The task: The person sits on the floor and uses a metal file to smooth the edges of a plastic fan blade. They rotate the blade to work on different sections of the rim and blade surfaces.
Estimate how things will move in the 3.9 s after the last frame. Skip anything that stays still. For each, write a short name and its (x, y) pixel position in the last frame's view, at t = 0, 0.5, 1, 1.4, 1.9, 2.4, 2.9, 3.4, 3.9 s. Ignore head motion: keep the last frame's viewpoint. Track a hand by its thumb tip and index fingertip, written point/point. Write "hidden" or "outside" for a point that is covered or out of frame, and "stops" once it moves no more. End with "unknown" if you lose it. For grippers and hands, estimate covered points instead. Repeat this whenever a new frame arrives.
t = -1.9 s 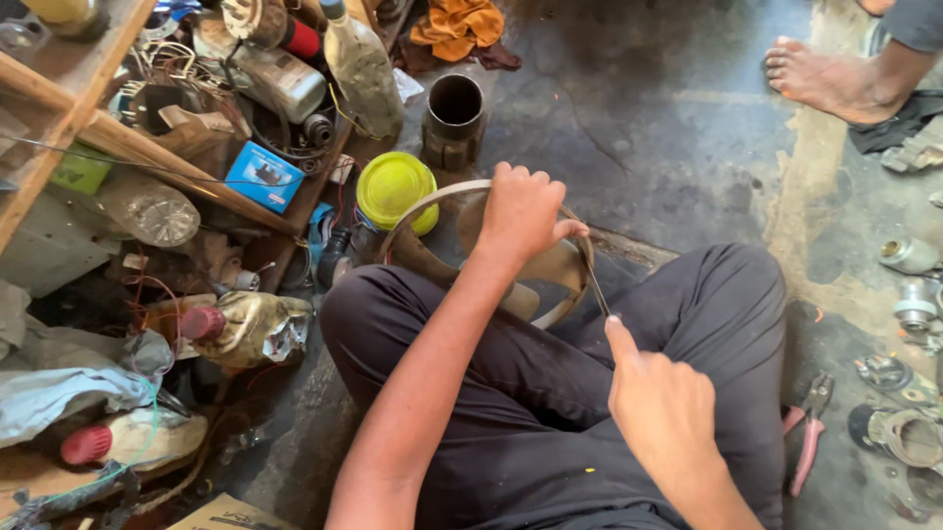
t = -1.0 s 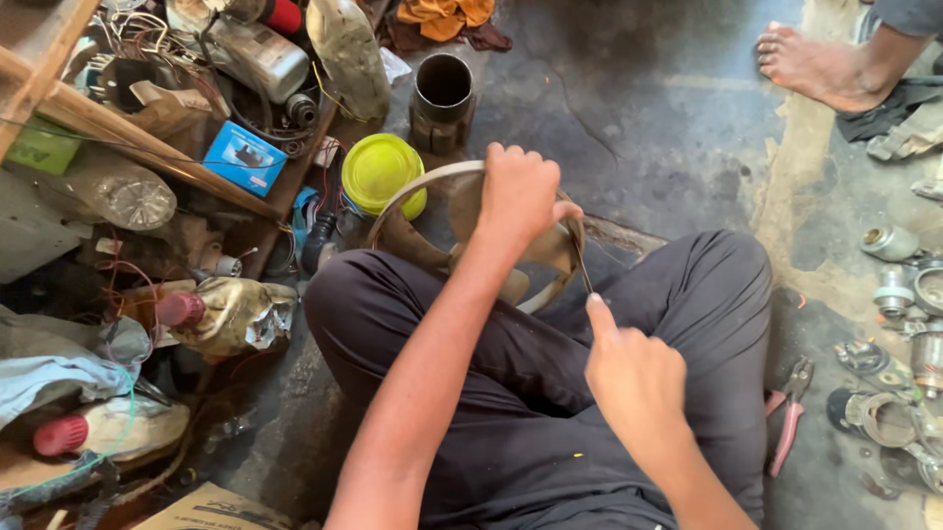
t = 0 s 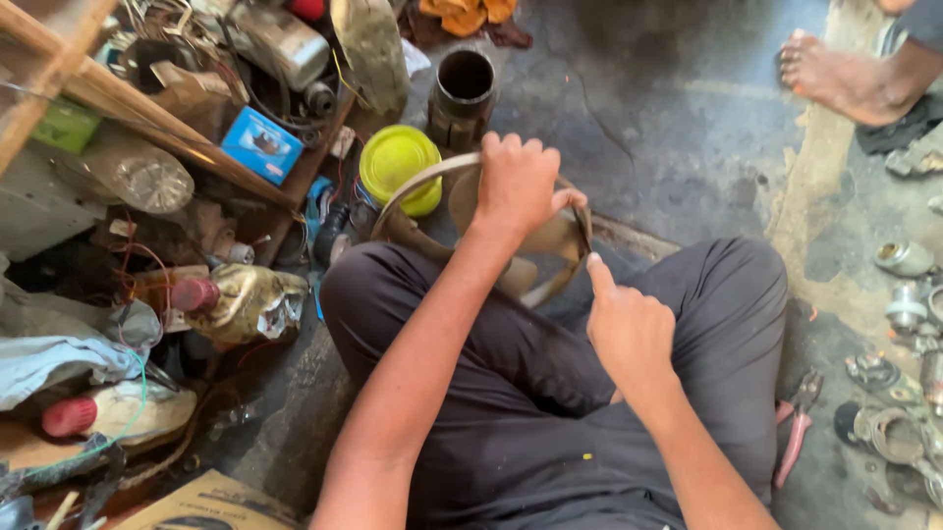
beige plastic fan blade with ring: (482, 231) (483, 234) (479, 230) (480, 226) (481, 226) (495, 227) (560, 236) (545, 239) (547, 240)
long flat metal file: (584, 238) (591, 244) (596, 266) (594, 254) (597, 266) (618, 261) (705, 260) (714, 273) (670, 239)
left hand: (585, 208)/(545, 177) (583, 200)/(544, 172) (579, 192)/(541, 165) (578, 190)/(539, 164) (579, 192)/(540, 167) (592, 190)/(550, 165) (662, 184)/(620, 170) (627, 172)/(590, 161) (633, 172)/(593, 163)
right hand: (608, 291)/(600, 258) (617, 304)/(607, 270) (623, 332)/(613, 295) (624, 328)/(614, 290) (624, 336)/(613, 295) (643, 345)/(638, 308) (748, 343)/(744, 302) (787, 363)/(769, 323) (716, 310)/(698, 274)

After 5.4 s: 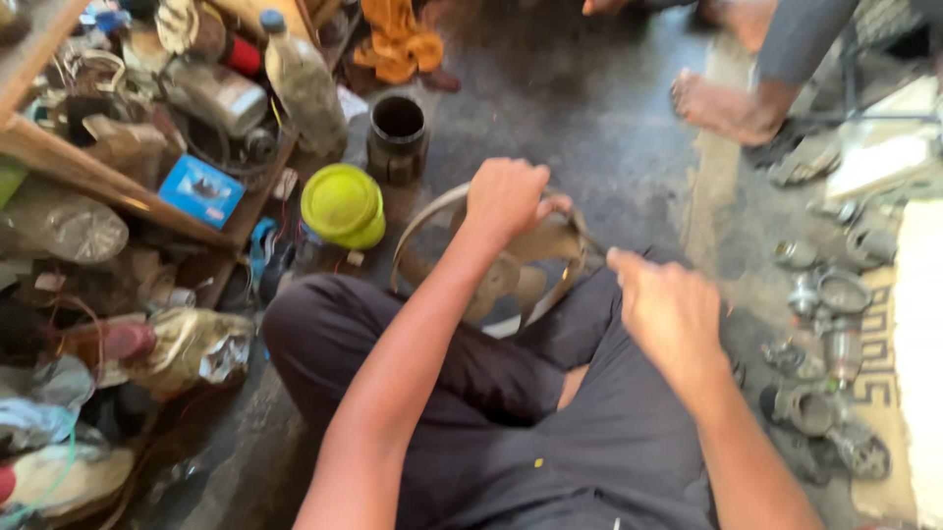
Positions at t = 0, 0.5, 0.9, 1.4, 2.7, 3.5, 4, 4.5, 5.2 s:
beige plastic fan blade with ring: (492, 261) (486, 263) (485, 265) (483, 262) (474, 268) (469, 270) (466, 272) (475, 276) (469, 272)
long flat metal file: (594, 240) (580, 244) (577, 242) (585, 254) (554, 238) (577, 271) (566, 259) (563, 250) (566, 251)
left hand: (567, 209)/(531, 194) (561, 208)/(522, 195) (556, 207)/(518, 196) (551, 203)/(511, 194) (530, 203)/(490, 197) (524, 199)/(487, 193) (517, 201)/(479, 199) (536, 209)/(500, 202) (527, 206)/(489, 203)
right hand: (628, 275)/(617, 259) (615, 285)/(603, 266) (607, 286)/(594, 265) (618, 304)/(607, 283) (580, 272)/(563, 248) (619, 331)/(600, 299) (607, 322)/(585, 273) (601, 305)/(573, 266) (604, 303)/(578, 262)

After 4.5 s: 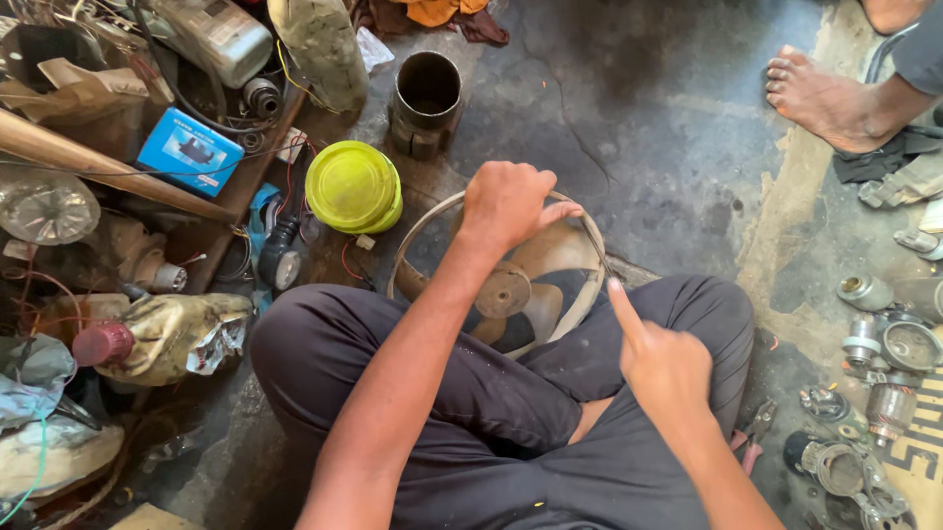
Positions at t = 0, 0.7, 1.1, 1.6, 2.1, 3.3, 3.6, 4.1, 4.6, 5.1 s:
long flat metal file: (603, 261) (608, 269) (626, 286) (603, 254) (615, 276) (597, 248) (615, 289) stops
left hand: (580, 211)/(537, 194) (570, 206)/(525, 194) (568, 203)/(526, 189) (569, 198)/(527, 183) (585, 203)/(541, 186) (578, 205)/(531, 185) (584, 205)/(537, 186) (589, 203)/(547, 183) (583, 199)/(539, 176) (577, 198)/(532, 174)
right hand: (635, 330)/(611, 283) (642, 336)/(619, 284) (651, 346)/(647, 305) (625, 316)/(618, 274) (640, 343)/(631, 300) (611, 295)/(605, 265) (641, 359)/(634, 324) (658, 374)/(644, 329) (654, 354)/(639, 314) (647, 352)/(640, 320)

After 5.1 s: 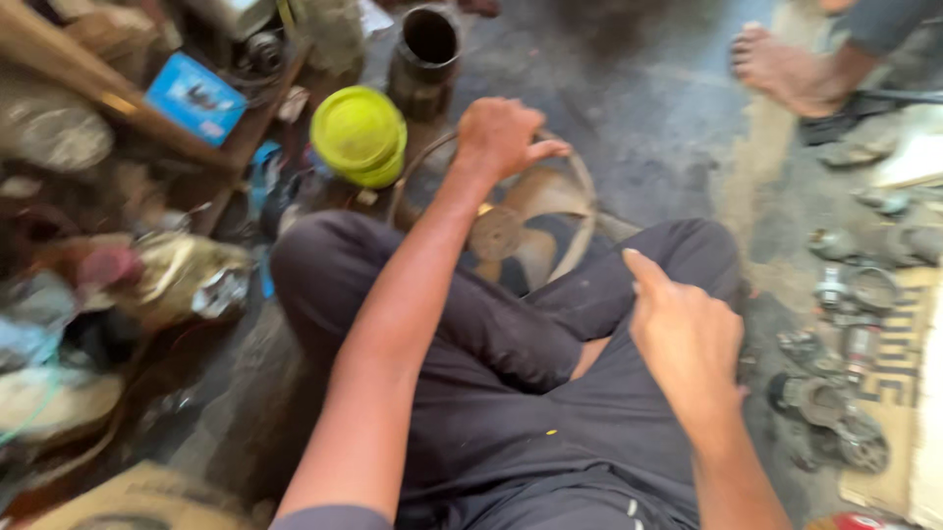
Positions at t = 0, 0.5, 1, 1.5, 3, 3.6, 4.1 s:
long flat metal file: (609, 233) (604, 217) (591, 202) (591, 200) (586, 188) (594, 202) (588, 188)
right hand: (641, 287)/(633, 259) (634, 269)/(626, 245) (625, 256)/(618, 229) (623, 249)/(615, 224) (613, 230)/(601, 201) (633, 252)/(621, 224) (621, 232)/(608, 203)

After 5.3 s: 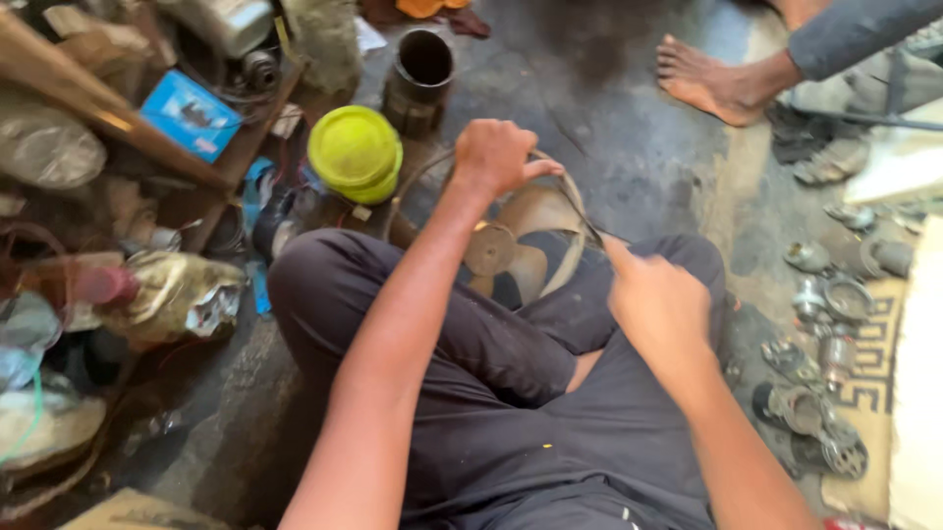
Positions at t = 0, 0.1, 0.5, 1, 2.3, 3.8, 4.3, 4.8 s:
long flat metal file: (588, 221) (598, 238) (578, 211) (582, 211) (601, 252) (621, 277) (689, 281) (720, 317)
left hand: (562, 172)/(520, 154) (569, 176)/(527, 157) (564, 177)/(521, 159) (565, 176)/(521, 160) (567, 176)/(525, 161) (574, 185)/(528, 165) (588, 222)/(550, 190) (565, 210)/(556, 187)
right hand: (626, 275)/(612, 246) (646, 301)/(632, 270) (615, 259)/(602, 231) (614, 256)/(603, 229) (642, 324)/(631, 287) (664, 356)/(658, 315) (753, 384)/(746, 353) (699, 326)/(729, 306)

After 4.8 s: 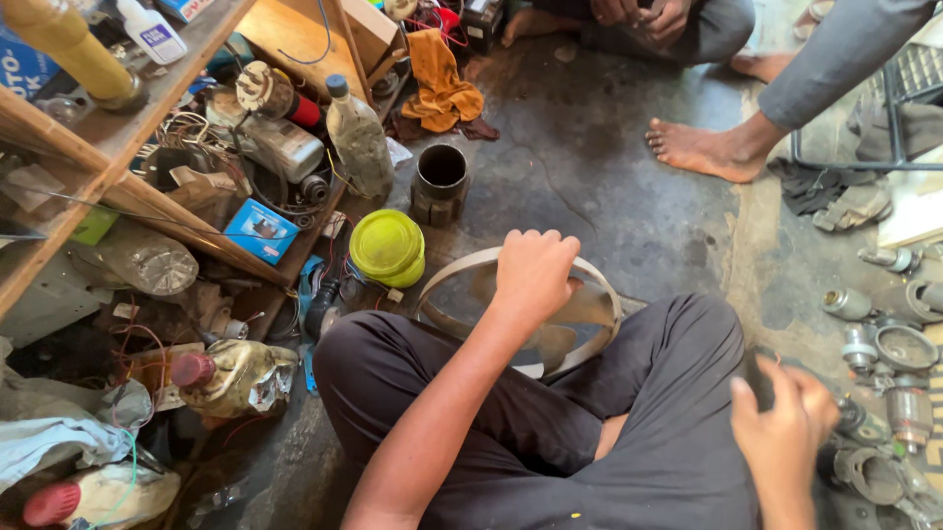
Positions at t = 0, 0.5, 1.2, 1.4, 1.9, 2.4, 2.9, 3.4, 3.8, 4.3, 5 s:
beige plastic fan blade with ring: (519, 314) (518, 314) (516, 314) (518, 310) (504, 310) (500, 311) (497, 308) (500, 310) (503, 311) stops
long flat metal file: (756, 375) hidden hidden hidden hidden hidden hidden (790, 329) (624, 335) (608, 305) (595, 282)
left hand: (577, 281)/(564, 261) (576, 281)/(563, 264) (575, 281)/(560, 263) (574, 276)/(560, 259) (560, 258)/(547, 241) (509, 251)/(516, 233) (532, 236)/(516, 227) (538, 240)/(524, 226) (543, 238)/(524, 225) (548, 242)/(537, 226) (567, 254)/(546, 238)
right hand: (736, 386)/(763, 363) (601, 301)/(604, 290) (598, 297)/(603, 293) (590, 302)/(602, 290) (752, 421)/(765, 409) (735, 434)/(736, 423) (838, 415)/(858, 411) (729, 440)/(729, 403) (687, 409)/(699, 402) (651, 360)/(642, 335) (614, 316)/(606, 295)

